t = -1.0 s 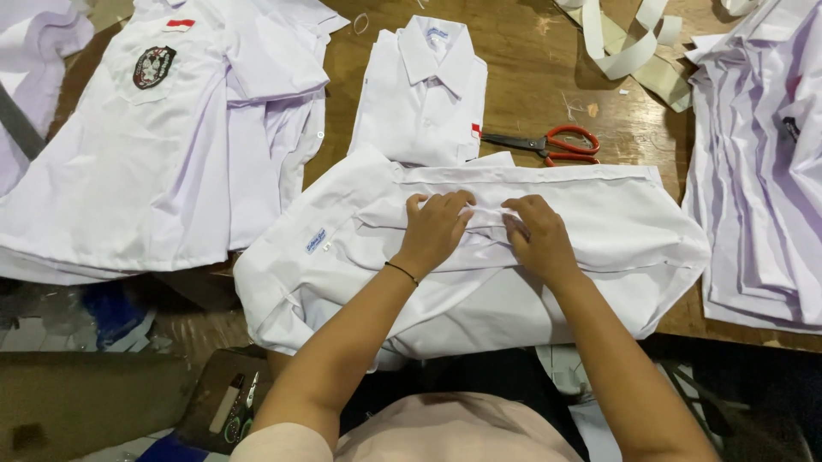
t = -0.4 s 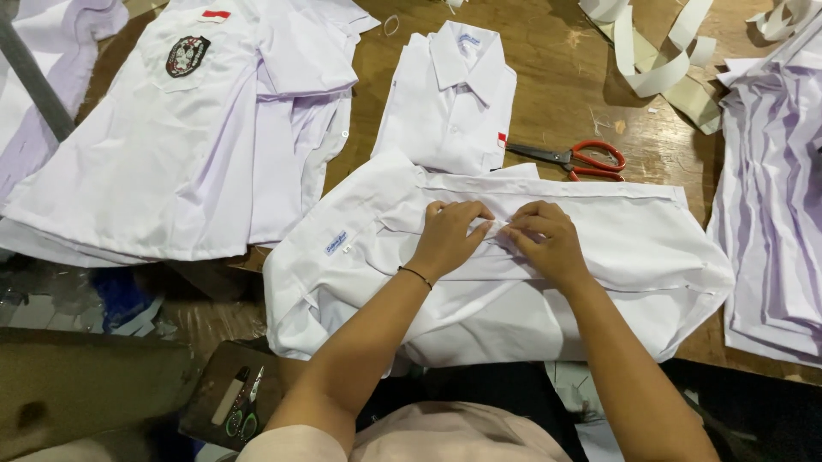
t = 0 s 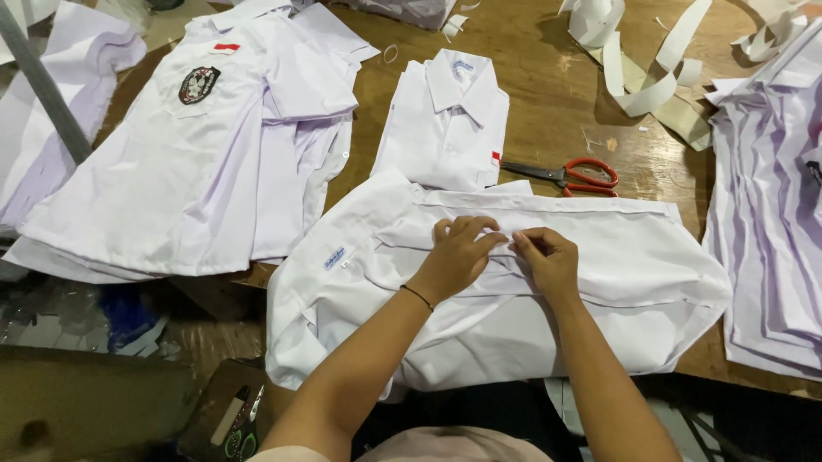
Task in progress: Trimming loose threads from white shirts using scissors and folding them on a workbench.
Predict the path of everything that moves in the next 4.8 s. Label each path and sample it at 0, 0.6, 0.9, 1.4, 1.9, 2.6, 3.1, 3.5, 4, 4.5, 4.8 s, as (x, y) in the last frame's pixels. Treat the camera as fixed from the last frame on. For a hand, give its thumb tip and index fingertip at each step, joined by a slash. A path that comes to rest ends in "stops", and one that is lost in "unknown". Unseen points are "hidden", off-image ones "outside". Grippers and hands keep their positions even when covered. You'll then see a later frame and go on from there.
red-handled scissors: (564, 177) (564, 177) (564, 177) (564, 177) (561, 171) (616, 145) (592, 259) (575, 264) (571, 279) (604, 302) (624, 312)
white shirt with blue neck label: (495, 282) (491, 287) (491, 284) (504, 280) (513, 259) (513, 258) (522, 265) (520, 268) (513, 278) stops
left hand: (485, 251)/(499, 240) (495, 256)/(496, 253) (497, 258)/(493, 254) (496, 253)/(490, 254) (498, 242)/(496, 243) (503, 234)/(501, 234) (505, 231)/(505, 229) (504, 233)/(506, 231) (504, 243)/(506, 241) (484, 225)/(483, 237) (478, 225)/(477, 241)
right hand: (512, 233)/(513, 234) (493, 247)/(496, 249) (500, 249)/(499, 250) (557, 200)/(552, 205) (579, 178)/(579, 160) (616, 170)/(634, 136) (597, 284)/(605, 253) (582, 285)/(592, 259) (578, 299)/(588, 275) (592, 320)/(608, 297) (604, 329)/(623, 315)

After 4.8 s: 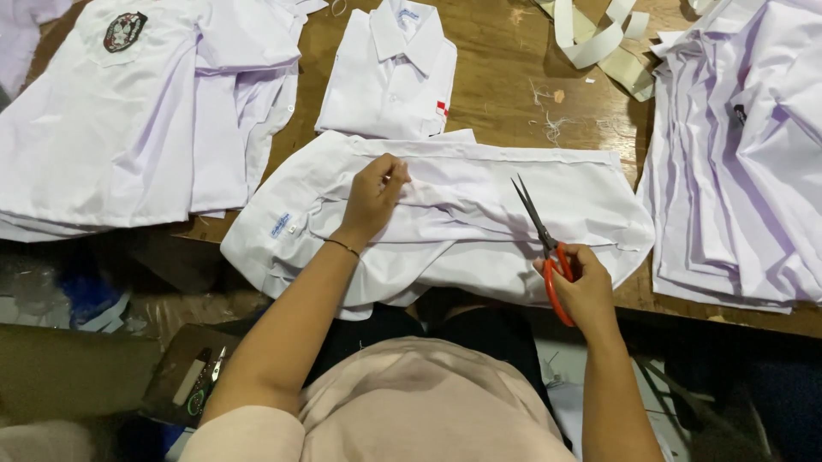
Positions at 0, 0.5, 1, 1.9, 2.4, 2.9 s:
red-handled scissors: (551, 249) (544, 250) (537, 253) (540, 253) (579, 239) (659, 168)
left hand: (404, 163)/(406, 182) (339, 179)/(338, 193) (346, 220)/(355, 200) (390, 201)/(383, 211) (497, 231)/(508, 214) (509, 228)/(502, 230)
right hand: (533, 265)/(553, 253) (535, 268)/(550, 254) (530, 275)/(545, 256) (533, 277)/(548, 256) (562, 259)/(580, 253) (626, 188)/(665, 184)

